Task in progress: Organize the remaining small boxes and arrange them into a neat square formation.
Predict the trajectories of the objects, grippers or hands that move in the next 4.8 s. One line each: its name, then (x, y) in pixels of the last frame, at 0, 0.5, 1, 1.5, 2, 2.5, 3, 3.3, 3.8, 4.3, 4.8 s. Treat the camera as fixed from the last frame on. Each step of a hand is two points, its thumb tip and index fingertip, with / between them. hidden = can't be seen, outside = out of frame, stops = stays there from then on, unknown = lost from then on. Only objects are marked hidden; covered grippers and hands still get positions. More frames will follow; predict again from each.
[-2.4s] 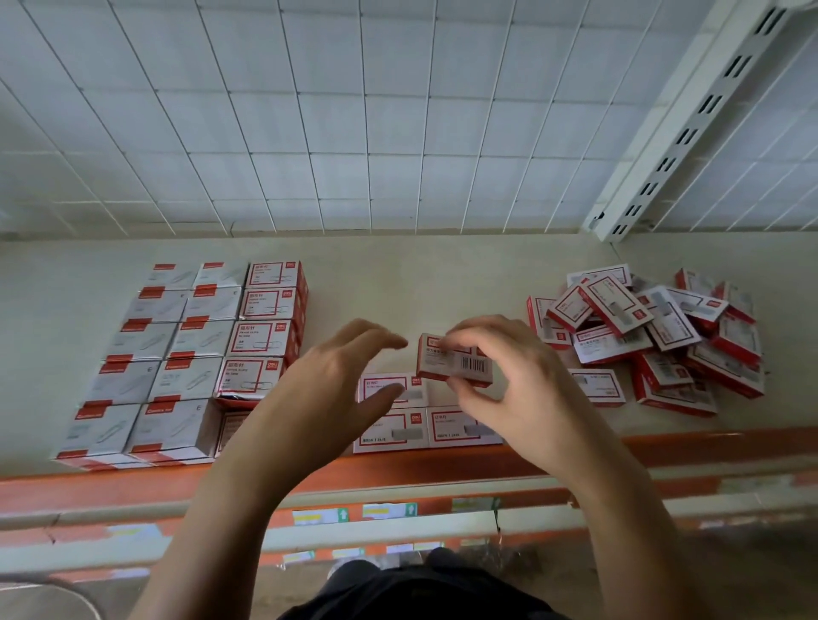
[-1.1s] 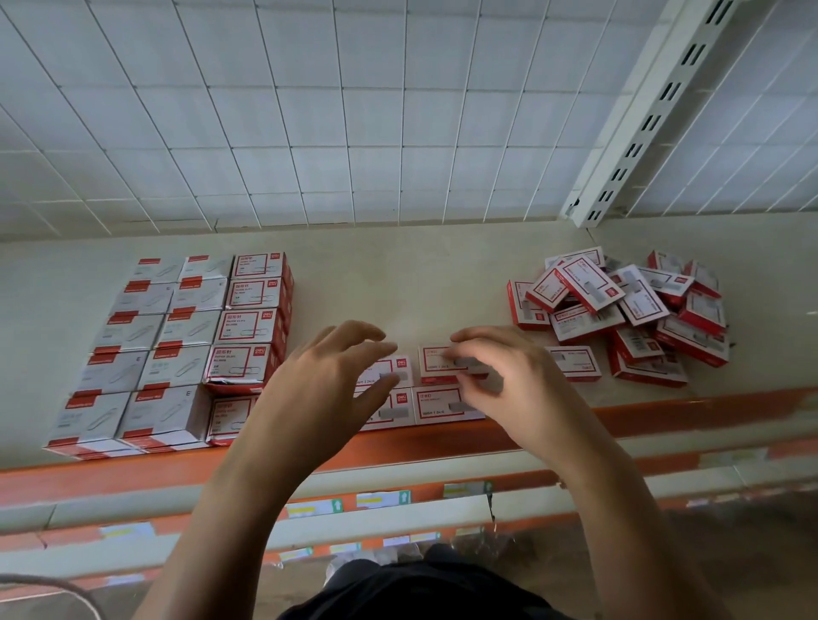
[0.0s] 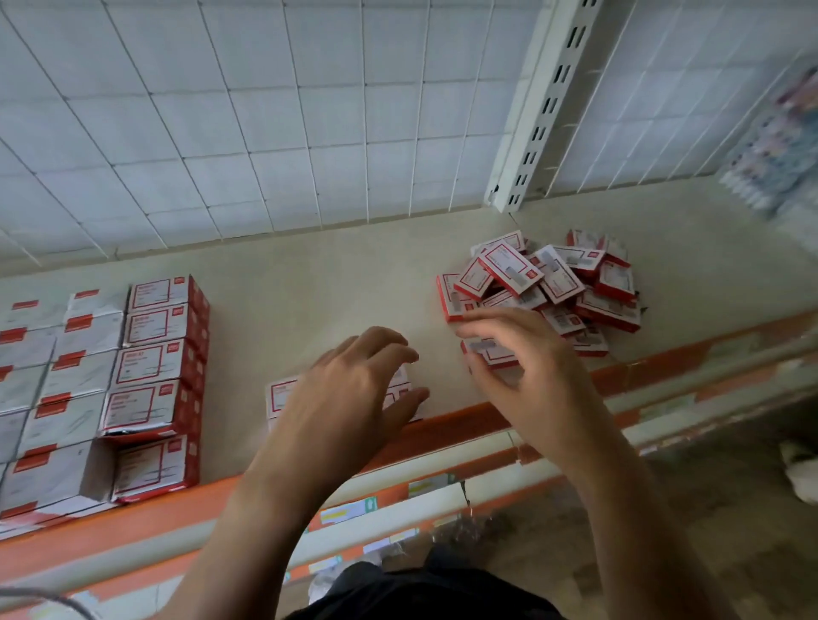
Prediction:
small red and white staple box: (492, 350) (511, 347) (485, 333) (365, 329) (294, 341) (301, 345) (313, 360) (322, 371) (319, 363) (288, 366) (296, 351)
small red and white staple box: (510, 267) (510, 267) (514, 267) (430, 285) (370, 325) (370, 335) hidden hidden hidden (348, 356) (354, 350)
left hand: (421, 395)/(412, 364) (512, 364)/(511, 318) (479, 353)/(477, 320) (361, 353)/(359, 318) (292, 364)/(293, 324) (299, 368)/(301, 326) (308, 383)/(312, 332) (317, 390)/(321, 329) (346, 400)/(319, 310) (299, 398)/(289, 312) (288, 378)/(279, 317)
right hand: (469, 358)/(460, 328) (547, 318)/(549, 290) (502, 285)/(509, 256) (431, 307)/(419, 264) (374, 343)/(349, 307) (361, 337)/(348, 325) (340, 350)/(331, 340) (345, 358)/(341, 344) (336, 366)/(326, 327) (315, 378)/(309, 353) (318, 353)/(318, 347)

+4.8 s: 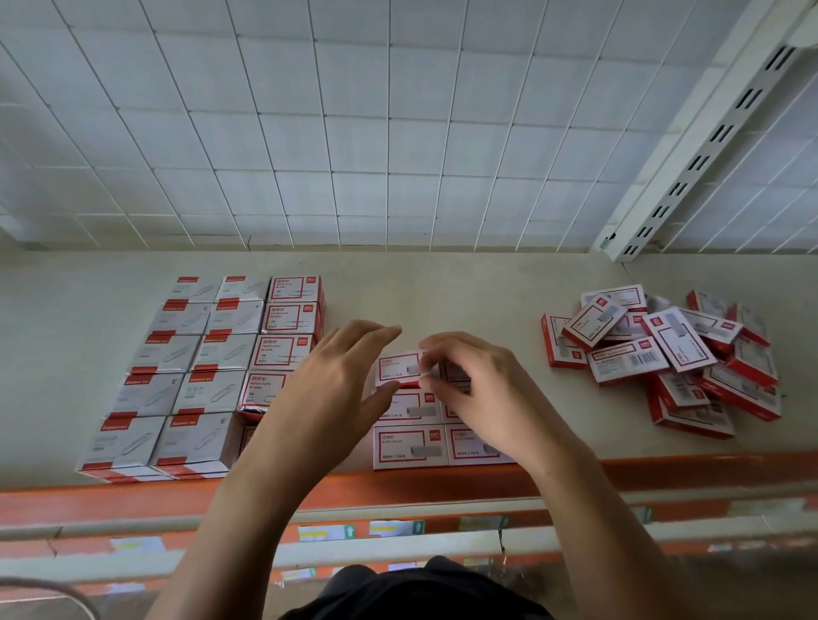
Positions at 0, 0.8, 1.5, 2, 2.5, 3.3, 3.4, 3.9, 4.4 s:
small red and white staple box: (594, 322) (594, 322) (594, 322) (594, 322) (611, 317) (482, 364) (447, 382) (409, 401) (419, 398)
small red and white staple box: (679, 339) (679, 339) (679, 339) (685, 340) (667, 330) (577, 335) (533, 345) (456, 368) (464, 360)
left hand: (396, 392)/(398, 333) (435, 400)/(430, 358) (453, 404)/(442, 363) (592, 392)/(581, 358) (627, 327)/(603, 296) (482, 382)/(488, 336) (452, 400)/(455, 351) (426, 403)/(419, 364) (454, 396)/(451, 342)
right hand: (426, 373)/(426, 368) (469, 390)/(466, 369) (493, 388)/(492, 353) (667, 360)/(686, 330) (645, 323)/(675, 308) (555, 334)/(566, 311) (510, 350)/(519, 325) (431, 374)/(439, 340) (470, 323)/(489, 322)

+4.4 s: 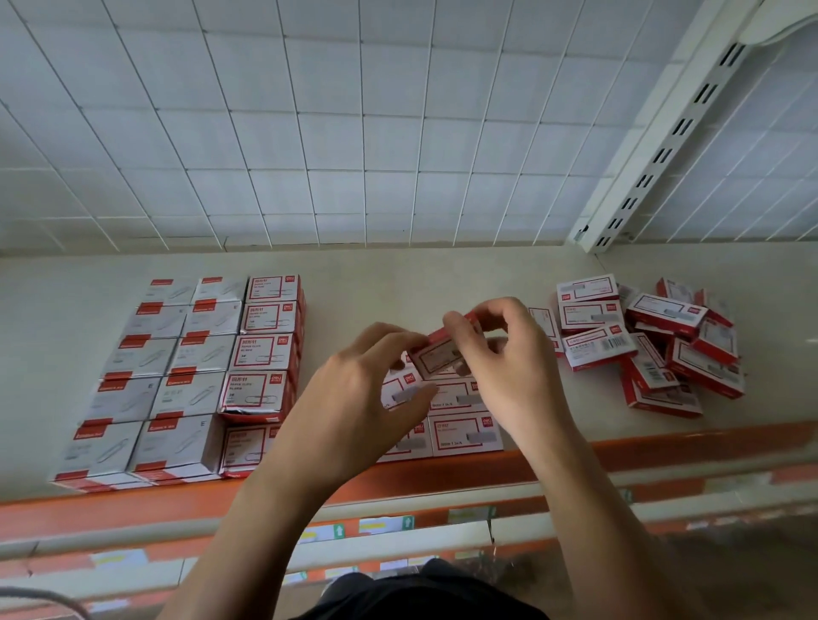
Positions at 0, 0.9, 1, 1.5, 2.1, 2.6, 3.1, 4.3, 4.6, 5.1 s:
small red and white staple box: (400, 389) (400, 389) (400, 389) (393, 392) (388, 375) (384, 333) (389, 335) stops
small red and white staple box: (444, 352) (443, 322) (444, 326) (440, 332) (440, 332) (443, 333) stops
left hand: (435, 388)/(430, 335) (416, 362)/(405, 310) (412, 368)/(401, 324) (406, 412)/(397, 348) (389, 399)/(383, 345) (371, 367)/(367, 328) (415, 362)/(405, 324) (613, 367)/(610, 308) (618, 370)/(618, 330) (607, 362)/(614, 325)
right hand: (449, 316)/(467, 314) (449, 338)/(438, 321) (448, 340)/(439, 327) (446, 354)/(431, 337) (406, 392)/(397, 367) (393, 341)/(385, 332) (446, 349)/(443, 318) (648, 349)/(650, 316) (701, 346)/(698, 317) (667, 326)/(671, 300)

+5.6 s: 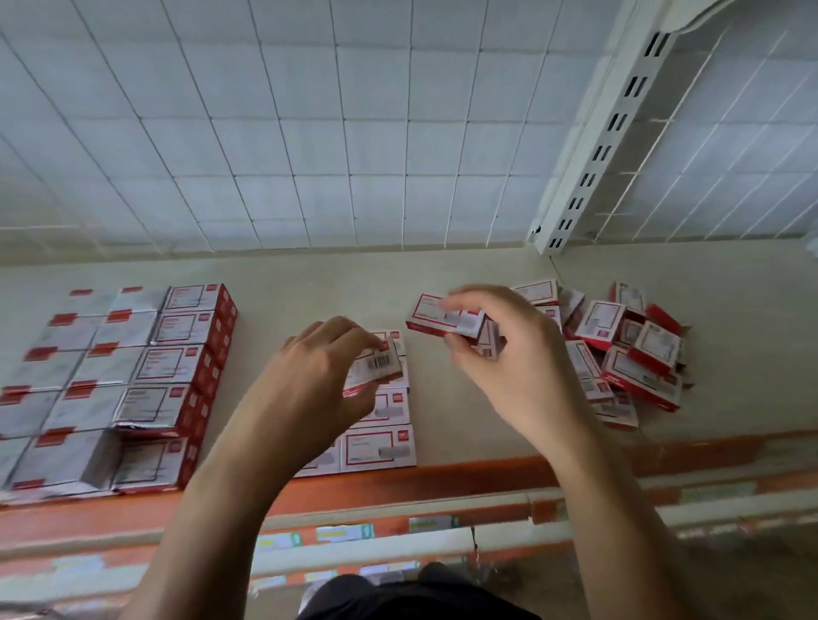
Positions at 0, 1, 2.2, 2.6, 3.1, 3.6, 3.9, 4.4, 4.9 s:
small red and white staple box: (372, 368) (321, 399) (321, 399) (312, 401) (320, 367) (311, 336) (312, 309) (312, 318) (311, 318)
small red and white staple box: (446, 317) (345, 361) (366, 316) (348, 316) (348, 316) hidden hidden hidden (370, 316)
left hand: (376, 390)/(382, 345) (321, 390)/(319, 340) (312, 374)/(315, 341) (312, 418)/(314, 372) (311, 410)/(312, 347) (296, 368)/(287, 303) (290, 353)/(283, 302) (306, 344)/(305, 324) (329, 349)/(320, 307)
right hand: (450, 338)/(448, 301) (352, 387)/(342, 341) (381, 327)/(367, 319) (336, 401)/(329, 380) (345, 369)/(334, 325) (329, 351)/(318, 317) (322, 319)/(316, 302) (328, 325)/(323, 310) (368, 334)/(374, 309)

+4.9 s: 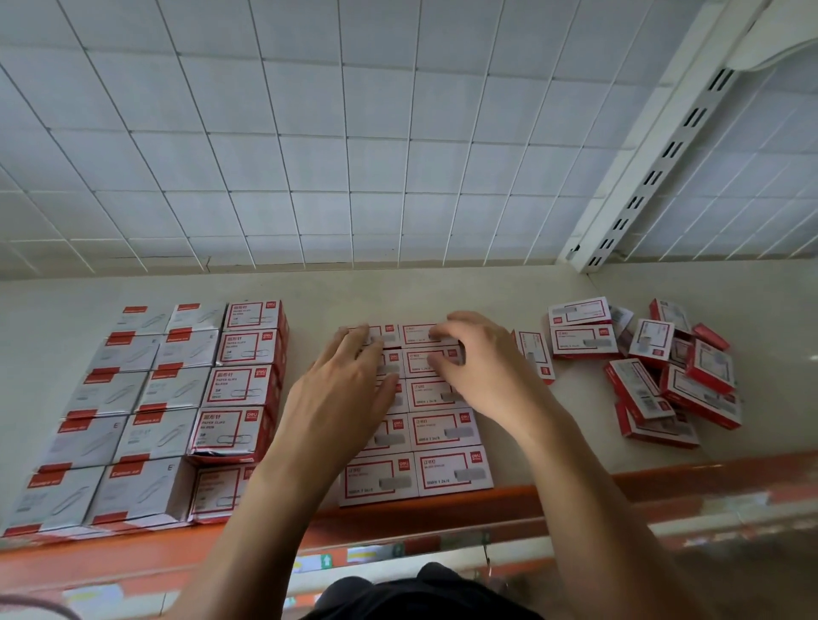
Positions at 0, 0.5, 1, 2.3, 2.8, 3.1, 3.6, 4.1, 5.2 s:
small red and white staple box: (533, 355) (533, 355) (533, 355) (553, 362) (610, 372) (520, 361) (377, 407) (378, 422) (378, 422)
small red and white staple box: (711, 364) (711, 364) (711, 364) (742, 367) (721, 359) (612, 331) (443, 369) (413, 391) (420, 356)
left hand: (399, 368)/(383, 325) (400, 370)/(393, 341) (400, 379)/(398, 346) (590, 383)/(575, 320) (659, 397)/(647, 323) (561, 388)/(544, 314) (418, 428)/(389, 352) (391, 420)/(381, 362) (405, 380)/(406, 325)
right hand: (431, 353)/(432, 327) (431, 357)/(436, 332) (430, 362)/(434, 331) (718, 376)/(718, 353) (697, 365)/(722, 344) (607, 354)/(619, 314) (452, 395)/(448, 339) (428, 419)/(418, 363) (434, 375)/(426, 340)

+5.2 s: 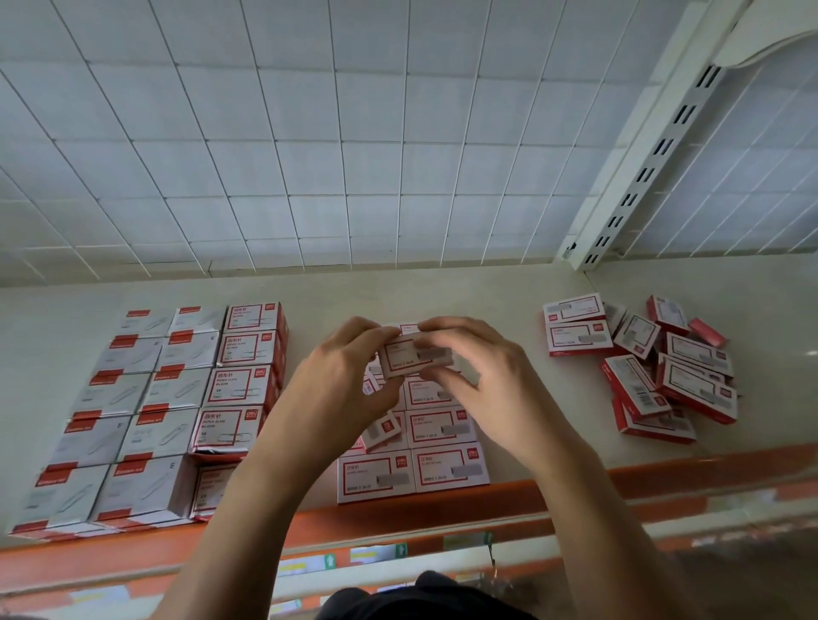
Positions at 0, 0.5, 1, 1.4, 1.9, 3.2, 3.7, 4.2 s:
small red and white staple box: (377, 422) (377, 422) (371, 417) (371, 381) (370, 333) stops
small red and white staple box: (415, 354) (428, 323) stops
left hand: (401, 377)/(401, 324) (379, 356)/(386, 324) (365, 413)/(399, 364) (364, 409)/(359, 358) (358, 373)/(335, 304) (366, 332)/(373, 315) (540, 378)/(539, 349) (665, 416)/(654, 354)
right hand: (430, 372)/(421, 338) (433, 336)/(432, 320) (427, 340)/(420, 318) (394, 407)/(392, 379) (387, 350)/(380, 332) (430, 325)/(432, 307) (573, 349)/(574, 322) (695, 412)/(701, 363)

